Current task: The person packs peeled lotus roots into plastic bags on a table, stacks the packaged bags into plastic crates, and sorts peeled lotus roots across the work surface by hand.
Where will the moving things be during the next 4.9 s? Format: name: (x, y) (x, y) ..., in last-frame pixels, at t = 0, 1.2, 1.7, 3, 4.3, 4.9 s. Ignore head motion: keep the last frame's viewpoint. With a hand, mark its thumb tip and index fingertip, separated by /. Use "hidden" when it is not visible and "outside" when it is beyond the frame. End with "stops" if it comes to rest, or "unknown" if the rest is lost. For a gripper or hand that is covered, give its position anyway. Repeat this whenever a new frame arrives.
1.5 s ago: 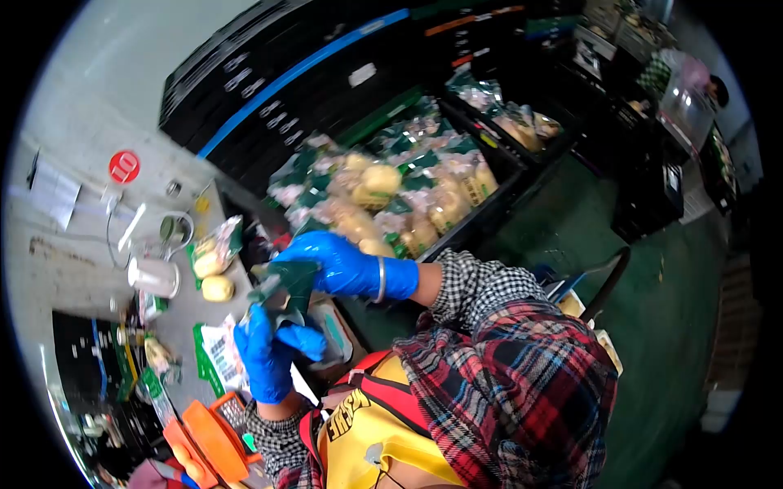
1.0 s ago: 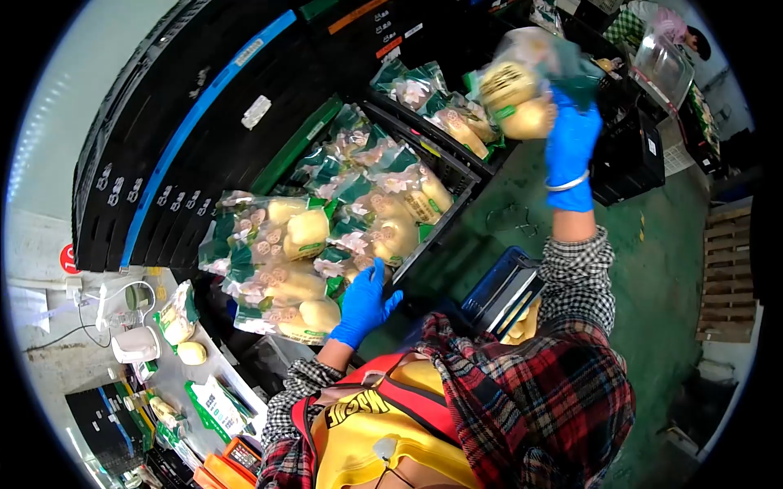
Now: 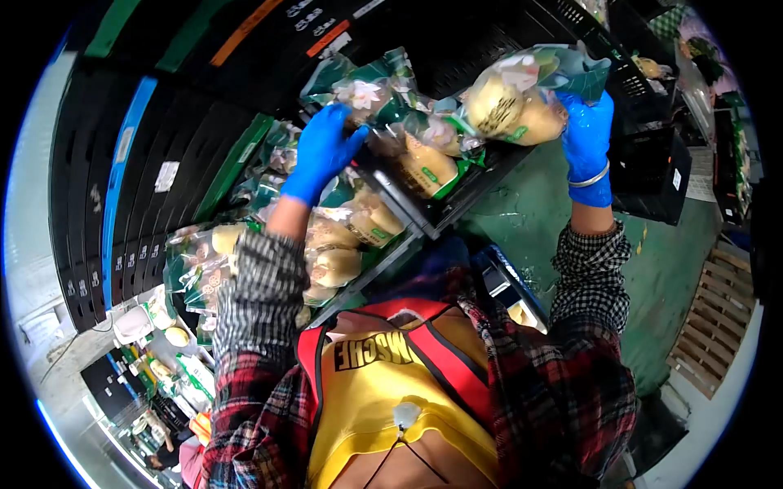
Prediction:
filled bag of lotus roots: (529, 98) (483, 74) (483, 74) (484, 95) (362, 56) (362, 56)
filled bag of lotus roots: (361, 88) (361, 88) (362, 92) (354, 104) (353, 110) (351, 111)
filled bag of lotus roots: hidden (386, 110) (406, 134) (433, 111) (447, 96) (408, 74)
filled bag of lotus roots: (425, 156) (436, 166) (444, 166) stops
left hand: (363, 134)/(348, 115) (423, 186)/(420, 182) (342, 92)/(323, 81) (401, 138)/(349, 100) (401, 152)/(341, 103) (397, 147)/(337, 100)
right hand: (554, 84)/(555, 69) (385, 92)/(391, 86) (400, 148)/(394, 143) (476, 73)/(474, 75) (465, 74)/(460, 80) (450, 62)/(439, 67)

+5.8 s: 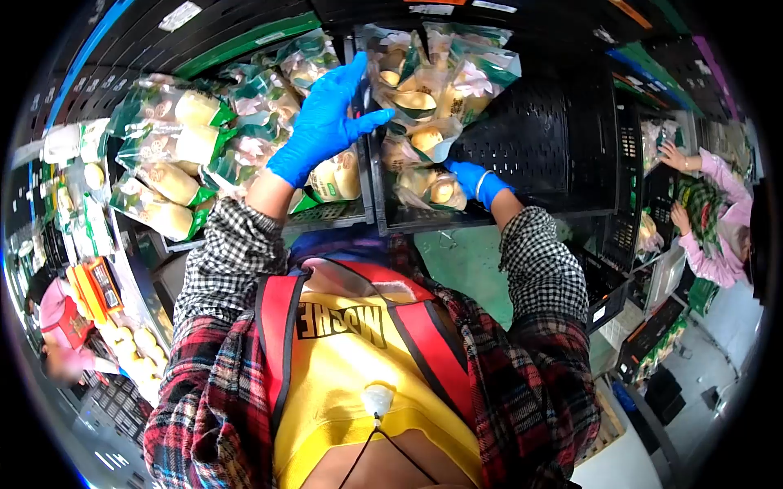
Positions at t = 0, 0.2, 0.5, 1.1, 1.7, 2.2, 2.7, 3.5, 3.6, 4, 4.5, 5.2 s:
filled bag of lotus roots: (429, 189) (413, 176) hidden hidden hidden hidden hidden hidden hidden hidden hidden hidden
long pale lotus root: hidden hidden hidden (174, 389) (174, 389) (168, 389) (142, 367) (109, 319) (99, 306) (83, 226) (89, 194) (87, 210)
green printed plastic bag: hidden hidden hidden (97, 208) (97, 208) (97, 208) (97, 208) (97, 208) (97, 208) (97, 208) (92, 210) (75, 215)
left hand: (387, 119)/(360, 57) (325, 135)/(294, 84) (212, 164)/(176, 148) (146, 314)/(145, 323) (161, 353)/(162, 369) (168, 382)/(167, 398) (140, 381)/(139, 373) (109, 340)/(108, 321) (98, 332)/(94, 310) (93, 247)/(85, 249) (104, 211)/(106, 211) (81, 214)/(81, 216)
right hand: (440, 165)/(438, 173) (439, 152)/(429, 164) (462, 67)/(461, 61) (134, 264)/(129, 263) (129, 280)/(126, 283) (122, 325)/(120, 325) (120, 357)/(114, 359) (111, 322)/(102, 313) (103, 313)/(94, 300) (86, 236)/(87, 226) (90, 204)/(93, 189) (93, 220)/(86, 198)

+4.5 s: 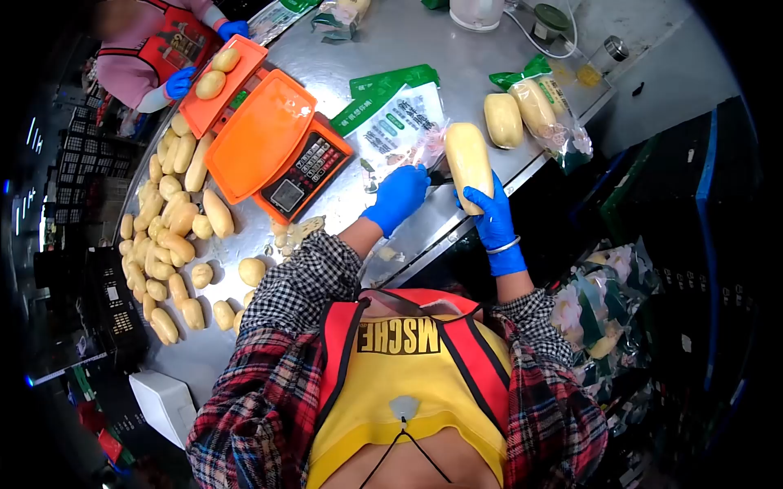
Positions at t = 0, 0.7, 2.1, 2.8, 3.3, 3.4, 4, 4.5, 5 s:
long pale lotus root: (470, 165) (457, 191) (255, 198) (224, 184) (219, 171) (221, 166) (224, 159) stops
long orange-tinted lotus root: (179, 290) (179, 290) (179, 290) (179, 290) (179, 290) (179, 290) (176, 291) (163, 298) (305, 238)
green printed plastic bag: (394, 126) (411, 121) (214, 160) (226, 170) (243, 151) (242, 150) (263, 145) (259, 151) (259, 151)
left hand: (424, 182)/(420, 180) (438, 167)/(432, 163) (231, 201)/(224, 197) (240, 237)/(239, 239) (260, 229)/(240, 207) (260, 229)/(242, 204) (183, 290)/(169, 294) (161, 310)/(165, 279) (244, 234)/(262, 228)
right hand: (467, 192)/(475, 166) (447, 219)/(475, 174) (262, 221)/(264, 185) (243, 195)/(242, 188) (231, 191)/(233, 168) (232, 183)/(232, 160) (242, 170)/(237, 149) (280, 287)/(269, 264) (306, 262)/(315, 223)

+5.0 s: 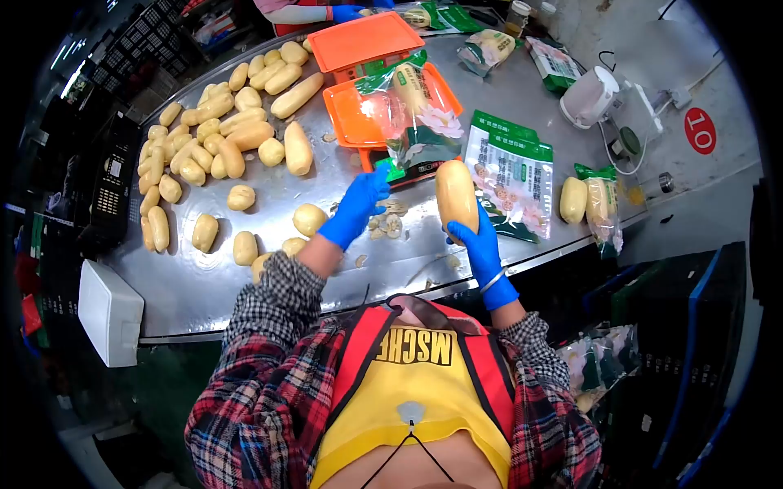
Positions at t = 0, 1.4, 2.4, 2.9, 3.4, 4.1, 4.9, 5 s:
long orange-tinted lotus root: (456, 200) (379, 101) hidden hidden hidden hidden hidden hidden
green printed plastic bag: (412, 110) (412, 110) (587, 439) outside hidden hidden hidden hidden
left hand: (388, 168)/(389, 175) (396, 170)/(419, 201) (602, 458)/(590, 461) (572, 418)/(555, 419) (548, 383)/(529, 384) (247, 214)/(202, 212) (157, 208)/(144, 213) (160, 209)/(151, 213)
right hand: (449, 221)/(460, 194) (451, 257)/(455, 240) (593, 476)/(603, 476) outside (604, 472)/(598, 479) (398, 255)/(390, 239) (361, 257)/(369, 256) (369, 258)/(378, 257)

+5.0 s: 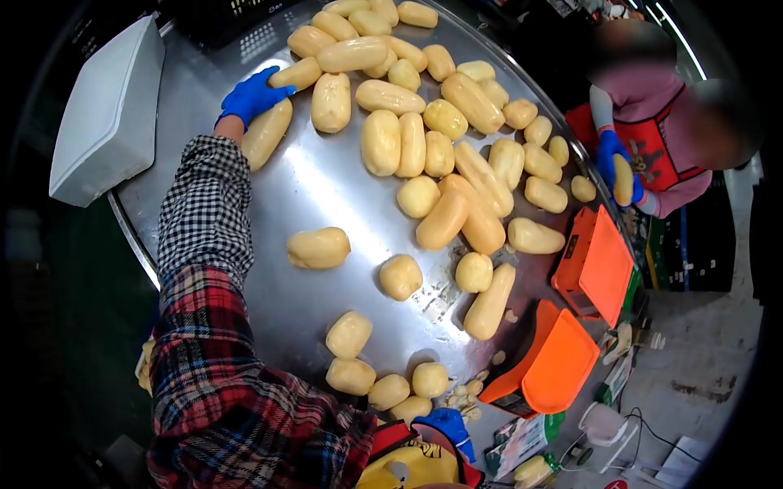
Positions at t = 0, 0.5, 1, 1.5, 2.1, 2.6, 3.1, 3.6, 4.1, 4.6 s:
thick pale lotus root: (297, 75) (297, 75) (297, 75) (319, 79) (379, 162) (401, 219) (380, 275) (383, 251) (474, 387) (519, 472)
long thick lotus root: (266, 133) (346, 216) (438, 335) stops
tapered orange-tinted lotus root: (242, 108) (305, 183) (423, 306) stops
oblong pale lotus root: (330, 101) (330, 101) (330, 101) (330, 101) (395, 203) (423, 246) stops
left hand: (295, 89)/(279, 70) (379, 178)/(353, 146) (380, 135)/(348, 91) (355, 92)/(330, 65) (390, 185)/(395, 147) (404, 237)/(416, 197) (367, 285)/(361, 218) (392, 268)/(375, 210) (456, 359)/(471, 340) (522, 449)/(522, 434)
right hand: (419, 419)/(424, 422) (426, 411)/(432, 417) (421, 412)/(423, 418) (420, 414)/(423, 421) (418, 412)/(422, 421) (461, 386)/(463, 381) (442, 302)/(448, 279) (448, 345)/(459, 326) (461, 417)/(491, 391) (521, 466)/(518, 443)

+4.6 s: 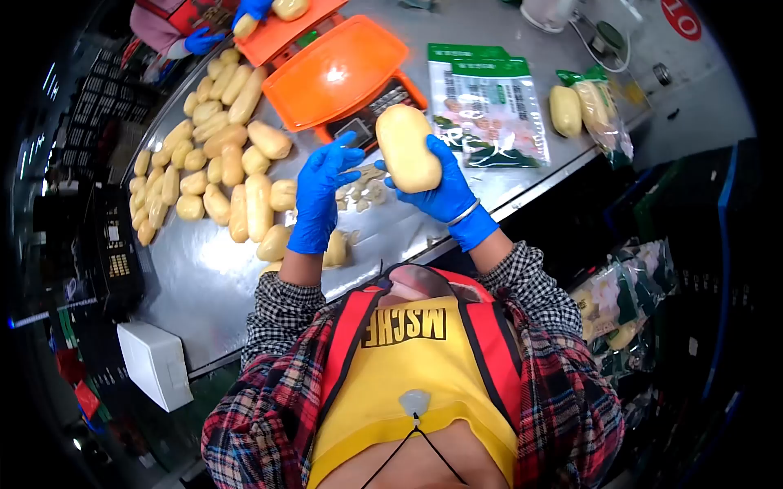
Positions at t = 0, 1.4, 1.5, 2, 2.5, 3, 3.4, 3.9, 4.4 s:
green printed plastic bag: (499, 114) (499, 114) (499, 114) (498, 109) (487, 92) (492, 53) (394, 49) (359, 46) (353, 59)
thick pale lotus root: (407, 148) (542, 157) (555, 158) (573, 153) (551, 125) (547, 151) (459, 103) (373, 56) (359, 32)
left hand: (338, 149)/(350, 139) (413, 157)/(415, 141) (440, 167)/(432, 143) (487, 154)/(485, 149) (506, 125)/(500, 127) (527, 135)/(528, 127) (458, 101)/(457, 97) (432, 104)/(428, 105) (401, 115)/(393, 67)
right hand: (426, 139)/(396, 138) (551, 171)/(525, 152) (564, 172)/(533, 151) (584, 172)/(558, 150) (550, 152)/(528, 126) (565, 154)/(539, 137) (485, 95)/(466, 93) (415, 77)/(395, 79) (404, 56)/(387, 54)

